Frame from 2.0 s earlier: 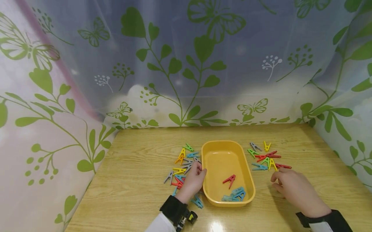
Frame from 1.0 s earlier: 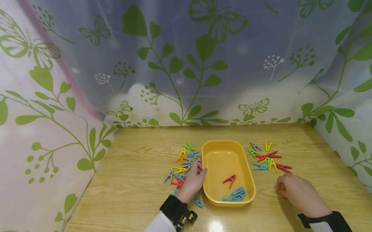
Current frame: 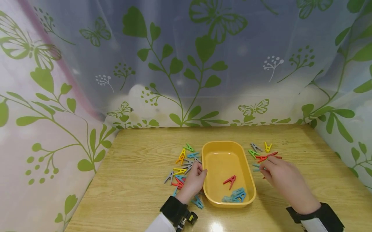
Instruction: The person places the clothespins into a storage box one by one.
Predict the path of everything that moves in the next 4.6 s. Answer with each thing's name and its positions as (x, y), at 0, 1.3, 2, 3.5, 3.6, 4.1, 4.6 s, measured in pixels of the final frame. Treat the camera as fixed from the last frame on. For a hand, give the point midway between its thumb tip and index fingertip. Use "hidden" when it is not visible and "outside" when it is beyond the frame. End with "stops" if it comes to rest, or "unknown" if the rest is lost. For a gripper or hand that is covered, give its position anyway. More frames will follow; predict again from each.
blue clothespin: (257, 168) (257, 168) (257, 168) (257, 169) (256, 168) (248, 159) (232, 173)
right hand: (257, 169) (228, 186) (232, 174) (253, 168) (253, 166) (243, 165) (230, 179)

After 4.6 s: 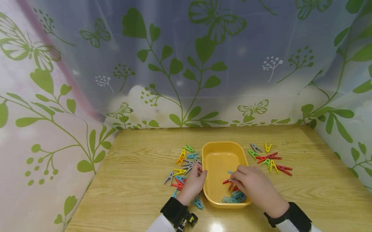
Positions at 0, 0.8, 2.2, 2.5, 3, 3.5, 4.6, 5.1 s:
blue clothespin: (232, 173) (231, 184) stops
yellow clothespin: (273, 166) (273, 166) (273, 166) (273, 166) (273, 166) (273, 166) (253, 160) (232, 180)
right hand: (229, 179) (229, 187) (251, 165) (268, 161) (275, 169) (275, 170) (259, 164) (238, 180)

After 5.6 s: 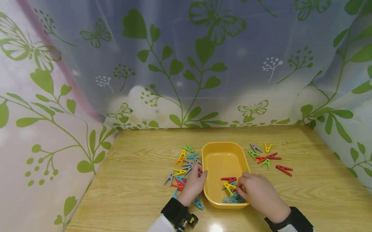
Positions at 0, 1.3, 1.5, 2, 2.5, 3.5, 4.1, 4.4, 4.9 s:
red clothespin: (284, 169) (284, 169) (284, 169) (284, 169) (283, 170) (283, 161) (253, 165) (239, 174) (234, 183)
right hand: (236, 186) (254, 169) (269, 163) (286, 167) (286, 172) (283, 166) (256, 169) (243, 177) (238, 184)

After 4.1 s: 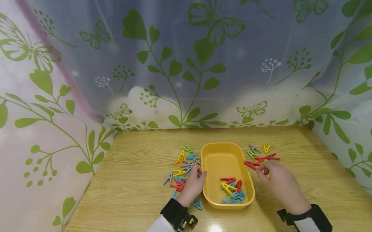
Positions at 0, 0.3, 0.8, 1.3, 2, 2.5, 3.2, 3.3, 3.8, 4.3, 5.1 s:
red clothespin: (252, 165) (238, 175) (233, 183) (232, 186) (235, 188) stops
green clothespin: (266, 161) (266, 161) (266, 161) (266, 161) (266, 161) (266, 161) (266, 161) (266, 161) (265, 163) (268, 164) (246, 165)
right hand: (255, 169) (242, 177) (237, 184) (237, 185) (239, 179) (261, 161) (269, 162) (267, 163) (265, 166) (269, 169) (249, 167)

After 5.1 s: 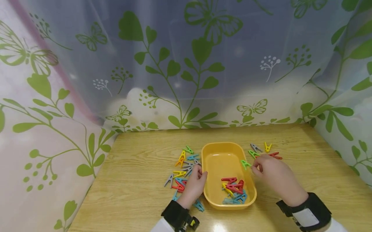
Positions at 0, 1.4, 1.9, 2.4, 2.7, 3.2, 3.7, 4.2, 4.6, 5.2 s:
green clothespin: (246, 165) (231, 185) stops
red clothespin: (275, 155) (275, 155) (275, 155) (275, 155) (274, 156) (274, 156) (277, 155) (267, 148) (244, 162) (231, 186)
right hand: (250, 167) (239, 175) (267, 155) (279, 157) (278, 158) (277, 159) (278, 158) (270, 152) (249, 165) (237, 188)

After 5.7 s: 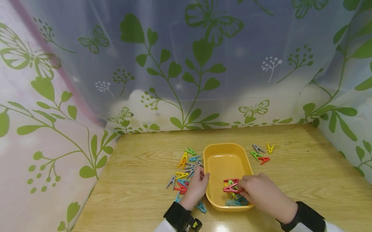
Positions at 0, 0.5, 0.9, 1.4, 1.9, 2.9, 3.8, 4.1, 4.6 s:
red clothespin: (231, 188) (224, 202) stops
red clothespin: (264, 160) (264, 160) (264, 160) (264, 160) (264, 160) (264, 161) (262, 155) (251, 161) (237, 182)
right hand: (236, 191) (237, 191) (239, 186) (249, 165) (255, 159) (259, 162) (256, 155) (244, 159) (231, 178)

